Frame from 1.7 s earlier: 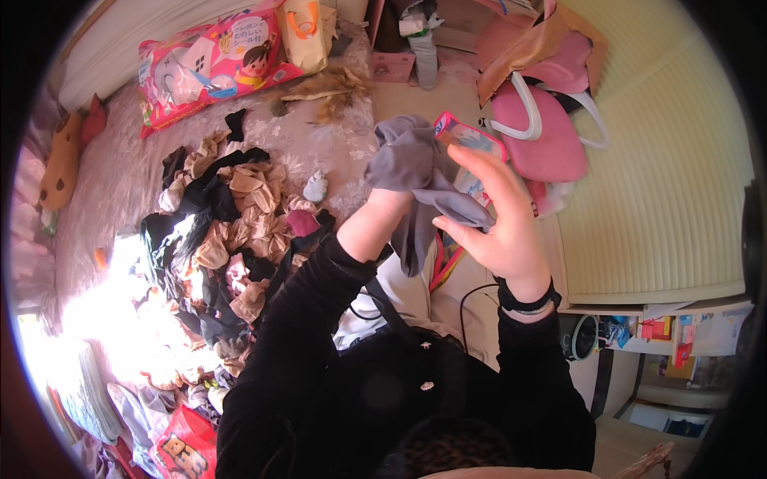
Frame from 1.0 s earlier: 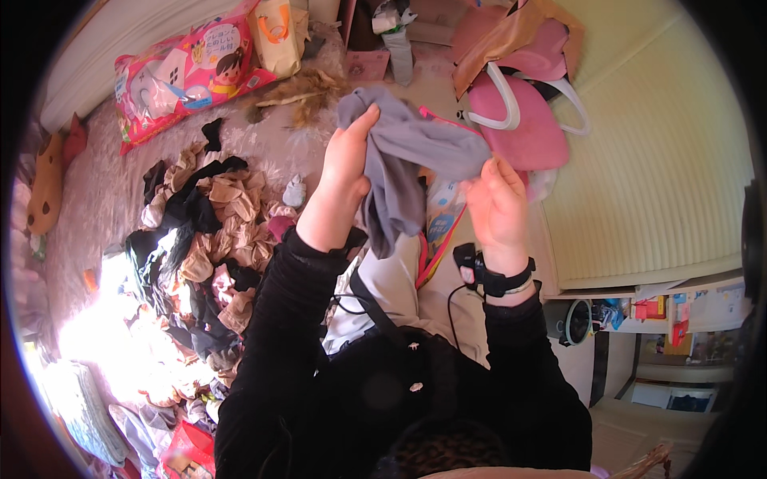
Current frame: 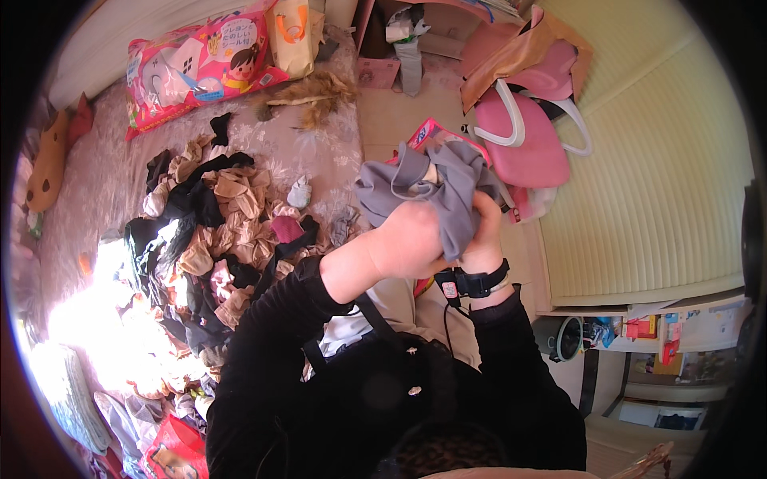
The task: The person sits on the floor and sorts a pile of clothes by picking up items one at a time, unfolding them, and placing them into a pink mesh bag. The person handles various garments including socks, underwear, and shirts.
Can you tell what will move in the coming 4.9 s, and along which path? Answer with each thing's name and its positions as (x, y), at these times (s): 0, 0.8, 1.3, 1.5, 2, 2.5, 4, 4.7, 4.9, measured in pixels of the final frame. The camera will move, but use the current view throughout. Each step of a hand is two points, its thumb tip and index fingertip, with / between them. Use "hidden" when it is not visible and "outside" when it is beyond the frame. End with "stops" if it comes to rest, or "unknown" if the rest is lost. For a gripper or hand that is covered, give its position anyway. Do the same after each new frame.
gray fleece-lined tights: (431, 186) (426, 206) (419, 217) (401, 238) (170, 280) (74, 330) hidden hidden hidden
dark green tights: (146, 245) (146, 245) (146, 245) (146, 245) (146, 245) (146, 245) (372, 102) (564, 50) (616, 83)
left hand: (452, 259)/(458, 233) (357, 179)/(382, 167) (390, 214)/(421, 203) (406, 217)/(412, 207) (136, 305)/(143, 287) (61, 333)/(67, 328) (111, 104)/(121, 83) (488, 160)/(492, 159) (465, 129)/(480, 132)
right hand: (471, 192)/(448, 176) (471, 163)/(479, 140) (413, 169)/(411, 161) (384, 195)/(389, 193) (373, 228)/(331, 212) (396, 231)/(383, 223) (400, 90)/(403, 80) unknown

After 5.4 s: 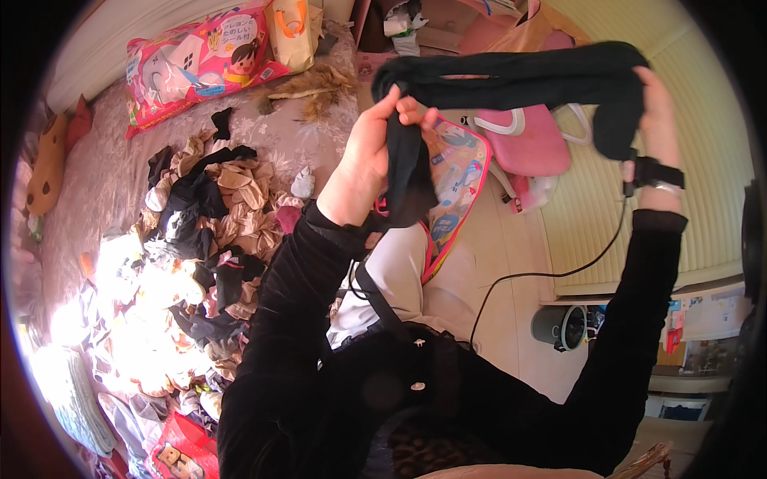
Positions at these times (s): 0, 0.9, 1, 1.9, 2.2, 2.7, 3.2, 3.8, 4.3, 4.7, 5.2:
dark green tights: (521, 79) (349, 203) (293, 216) (89, 321) stops
thin black tights: (186, 206) (186, 206) (186, 206) (174, 222) (247, 124) (391, 152) (378, 212) (571, 154) (428, 185) (419, 189) (409, 195)
black leggings: (206, 175) (206, 175) (206, 175) (206, 175) (206, 175) (206, 175) (206, 175) (218, 163) (187, 139) (312, 47) (444, 61)
left hand: (395, 86)/(395, 109) (358, 228)/(330, 156) (283, 237)/(266, 201) (128, 204)/(127, 202) (230, 47)/(257, 59) (277, 197)/(262, 154) (466, 266)/(477, 249) (187, 186)/(167, 179) (150, 120)/(152, 101) outside (327, 167)/(329, 160)
right hand: (630, 64)/(616, 63) (333, 219)/(296, 165) (319, 231)/(276, 177) (400, 235)/(386, 223) (220, 219)/(201, 146) (581, 89)/(586, 118) (420, 216)/(402, 196) (596, 153)/(593, 141) (451, 161)/(442, 138) (213, 154)/(223, 99) outside

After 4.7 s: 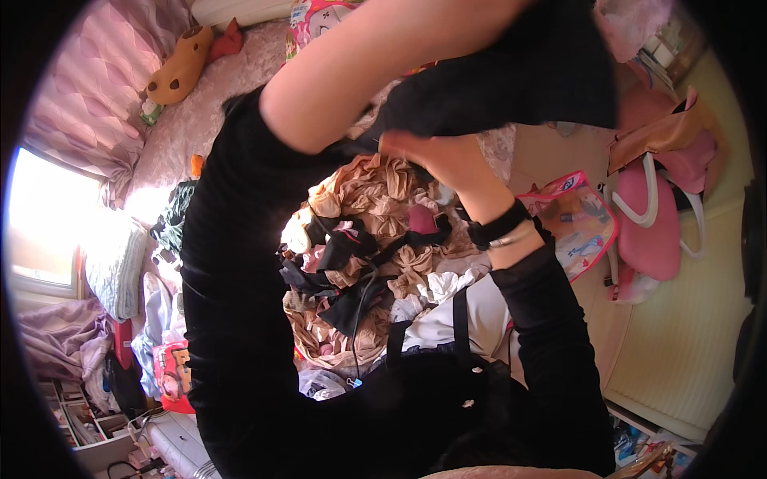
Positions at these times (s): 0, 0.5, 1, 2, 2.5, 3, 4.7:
black leggings: (515, 84) (617, 146) (622, 209) (642, 181) (718, 121) (696, 102) hidden
beige tights: hidden hidden hidden (379, 209) (379, 209) (379, 209) (395, 220)
left hand: outside (479, 191)/(483, 186) (456, 208)/(487, 190) (521, 280)/(527, 239) unknown
right hand: (386, 138)/(408, 88) (723, 121)/(704, 89) unknown

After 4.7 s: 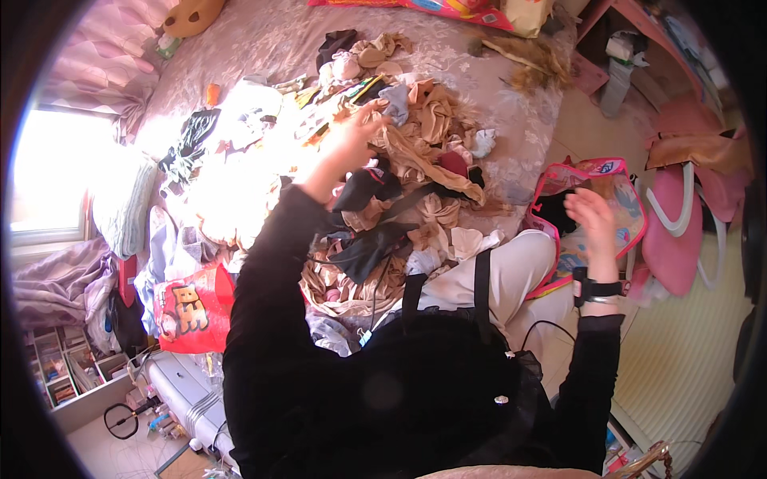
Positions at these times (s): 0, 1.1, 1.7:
beige tights: (425, 165) (447, 216) (447, 216)
black embroidered cloth with yellow trim: (363, 92) (363, 92) (479, 194)
left hand: (367, 145)/(381, 117) (332, 122)/(327, 114) (434, 233)/(444, 217)
right hand: (582, 204)/(580, 191) (500, 241)/(494, 201) (464, 186)/(459, 182)

